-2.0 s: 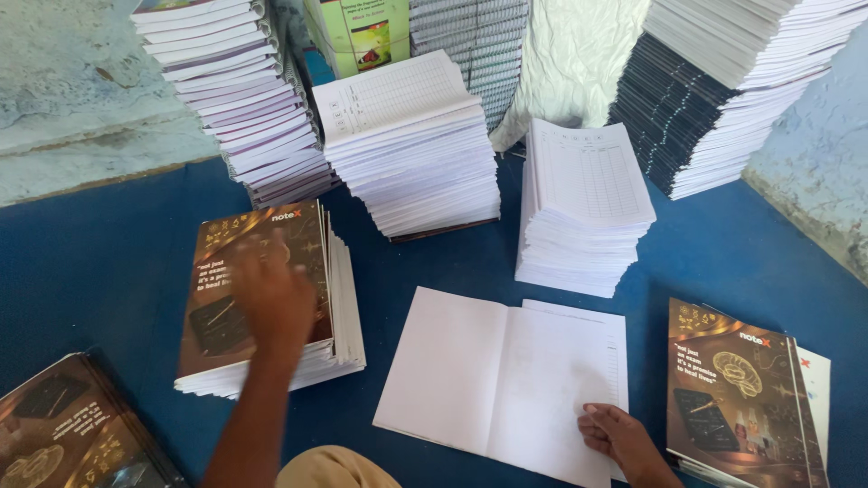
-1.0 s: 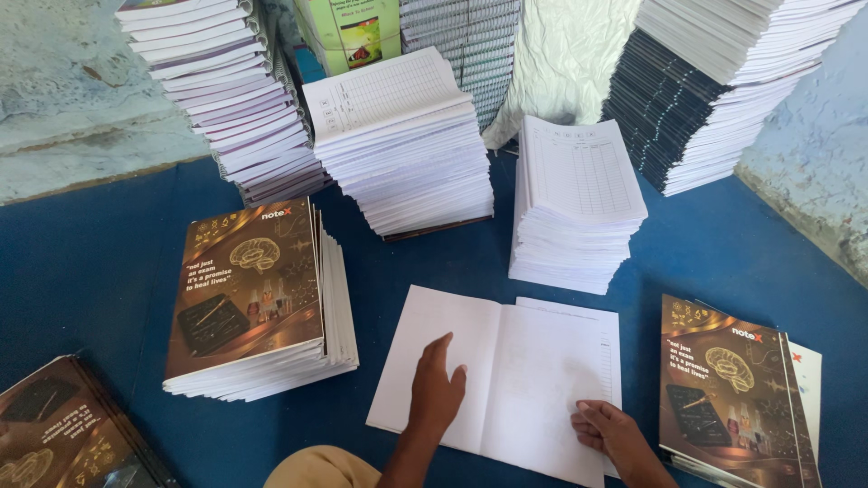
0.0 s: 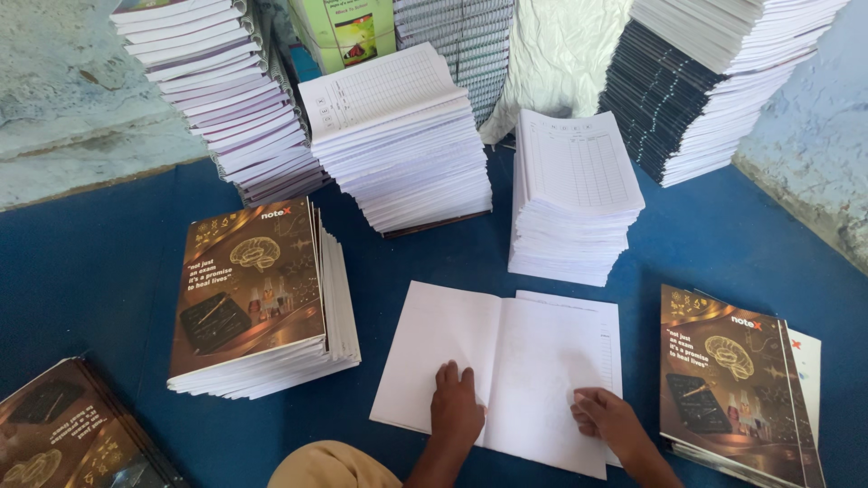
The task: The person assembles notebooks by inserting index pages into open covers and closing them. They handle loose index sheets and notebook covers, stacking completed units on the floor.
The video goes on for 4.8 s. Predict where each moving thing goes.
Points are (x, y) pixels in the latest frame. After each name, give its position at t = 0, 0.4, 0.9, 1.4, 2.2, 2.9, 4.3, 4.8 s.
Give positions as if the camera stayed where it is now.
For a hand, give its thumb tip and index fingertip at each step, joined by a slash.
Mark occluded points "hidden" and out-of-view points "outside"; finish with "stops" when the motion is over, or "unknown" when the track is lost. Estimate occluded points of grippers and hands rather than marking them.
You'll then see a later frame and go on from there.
brown noteX notebook cover: (726, 374) (726, 374) (724, 376) (708, 374) (634, 373) (592, 372) (571, 370) (572, 372)
right hand: (578, 395)/(572, 400) (611, 388)/(620, 365) (631, 403)/(705, 390) (627, 408)/(671, 390) (562, 415)/(592, 401) (527, 410)/(550, 405) (601, 425)/(632, 423) (589, 429)/(633, 429)

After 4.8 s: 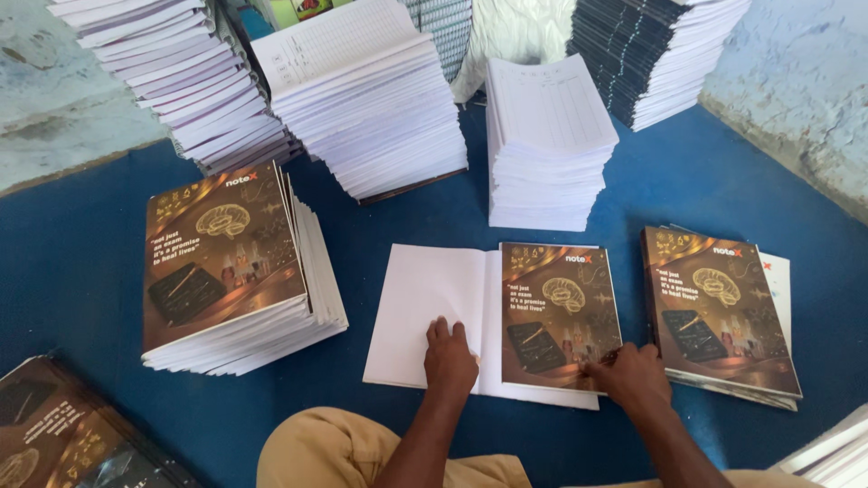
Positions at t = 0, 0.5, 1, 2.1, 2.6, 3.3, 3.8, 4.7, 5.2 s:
brown noteX notebook cover: (560, 314) (559, 313) (563, 300) (552, 304) (530, 310) (507, 309) (504, 316) (501, 318) (500, 322)
left hand: (472, 355)/(456, 324) (473, 354)/(456, 322) (481, 354)/(459, 319) (538, 357)/(534, 330) (500, 356)/(504, 350) (462, 355)/(468, 356) (449, 355)/(469, 372) (443, 374)/(462, 390) (452, 376)/(441, 370)
right hand: (580, 366)/(622, 361) (603, 359)/(631, 348) (605, 332)/(604, 324) (587, 316)/(565, 318) (549, 368)/(556, 342) (550, 375)/(556, 351) stops

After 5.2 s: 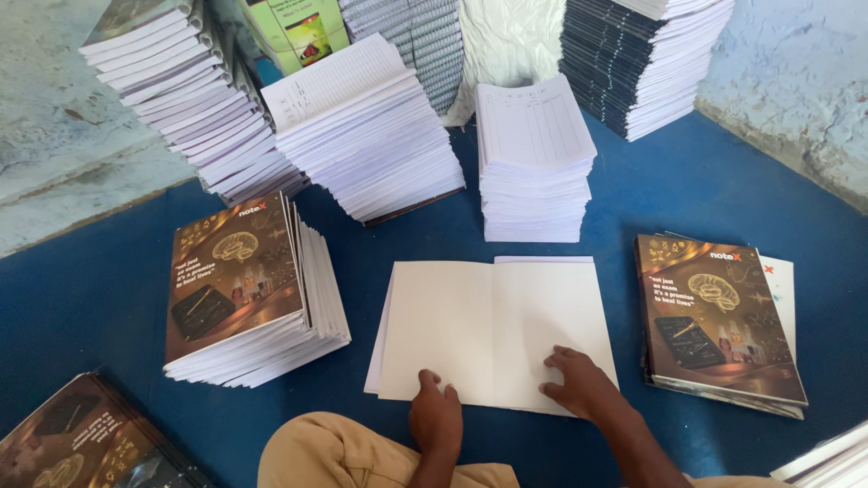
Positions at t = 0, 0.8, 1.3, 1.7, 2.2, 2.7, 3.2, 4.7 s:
bundle of white index pages: (534, 122) (534, 122) (534, 122) (534, 122) (534, 122) (528, 124) (525, 126) (529, 157)
left hand: (447, 388)/(438, 382) (452, 384)/(442, 367) (458, 297)/(461, 300) (467, 206)/(471, 211) (480, 171)/(478, 173) (489, 164)/(480, 170) (483, 169)/(478, 171) (504, 192)/(500, 200)

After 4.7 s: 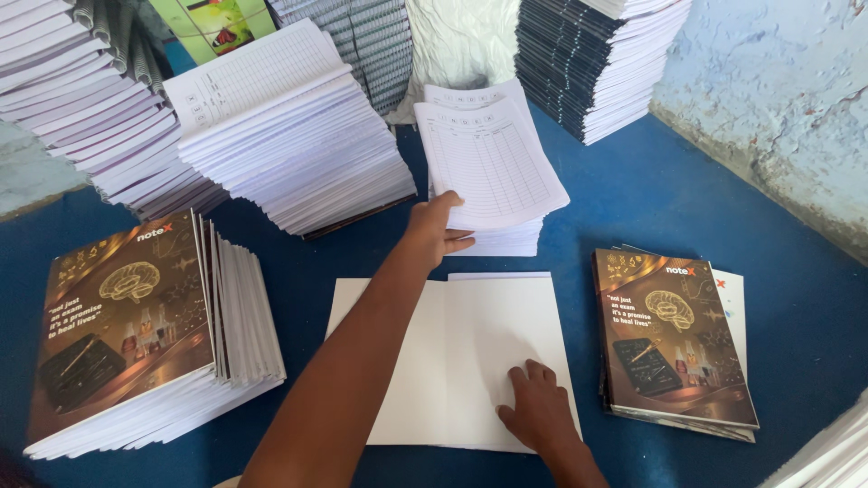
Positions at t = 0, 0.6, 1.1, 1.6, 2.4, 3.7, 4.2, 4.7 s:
brown noteX notebook cover: (449, 361) (449, 361) (443, 363) (386, 348) (383, 362) (383, 362) (398, 368) (397, 367)
bundle of white index pages: (488, 163) (492, 167) (492, 207) (479, 273) (486, 349) (508, 355) (518, 358) (522, 360)
left hand: (460, 201)/(456, 207) (467, 212)/(466, 204) (458, 266)/(460, 256) (444, 340)/(449, 327) (449, 406)/(453, 396) (428, 393)/(434, 387) (361, 387)/(331, 377) (353, 384)/(330, 370)
right hand: (502, 413)/(515, 376) (501, 413)/(514, 376) (502, 414)/(514, 374) (505, 412)/(517, 376) (559, 344)/(532, 356) (531, 376)/(543, 367) (541, 380)/(553, 375) (547, 385)/(556, 380)

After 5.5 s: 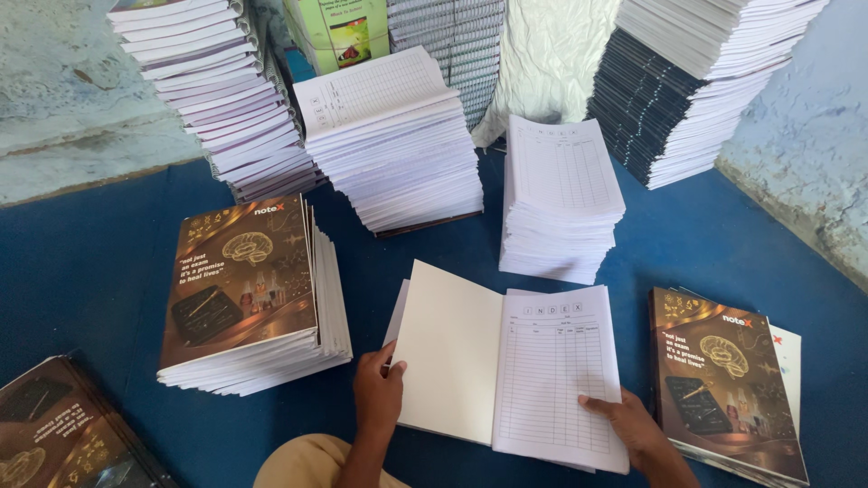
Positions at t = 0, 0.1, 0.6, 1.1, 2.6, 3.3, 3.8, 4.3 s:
brown noteX notebook cover: (450, 352) (451, 353) (457, 348) (459, 345) (519, 355) (549, 367) (553, 372) (553, 374)
left hand: (404, 363)/(396, 341) (403, 363)/(396, 339) (421, 355)/(416, 334) (436, 359)/(450, 364) (484, 357)/(499, 376) (502, 385)/(501, 371) (507, 394)/(508, 372) (509, 401)/(507, 373)
right hand: (582, 400)/(590, 394) (582, 399)/(589, 393) (581, 397)/(587, 393) (577, 398)/(581, 391) (571, 402)/(576, 396) (583, 399)/(570, 398) (585, 400)/(576, 401) (617, 366)/(595, 381)

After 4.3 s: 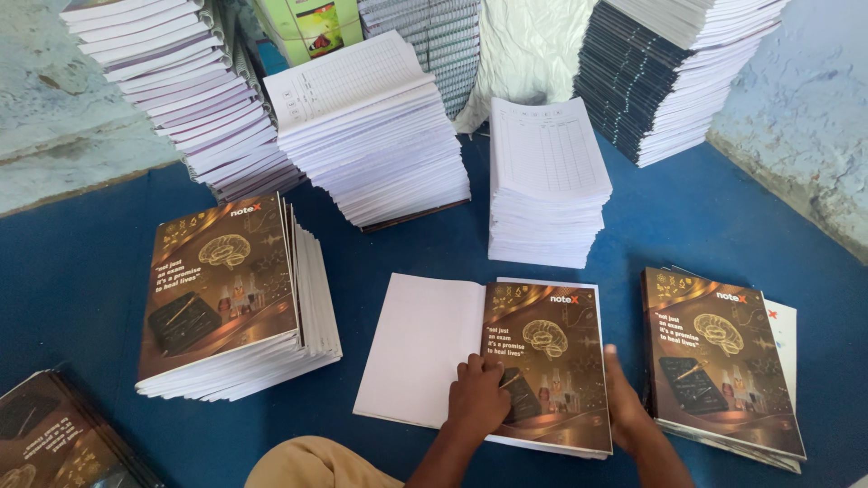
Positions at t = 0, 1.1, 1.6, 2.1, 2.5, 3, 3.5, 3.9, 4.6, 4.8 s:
brown noteX notebook cover: (545, 365) (542, 364) (539, 365) (537, 364) (535, 361) (518, 342) (474, 319) (433, 295) (327, 263) (311, 265)
left hand: (502, 393)/(499, 366) (485, 368)/(472, 347) (502, 376)/(503, 374) (498, 389)/(495, 370) (495, 388)/(495, 367) (477, 375)/(481, 354) (433, 356)/(435, 337) (388, 337)/(391, 318) (285, 306)/(287, 289) (268, 309)/(266, 289)
right hand: (611, 352)/(590, 368) (576, 384)/(576, 384) (572, 383)/(574, 390) (571, 383)/(571, 389) (571, 367)/(569, 386) (596, 356)/(578, 381) (592, 358)/(580, 381) stops

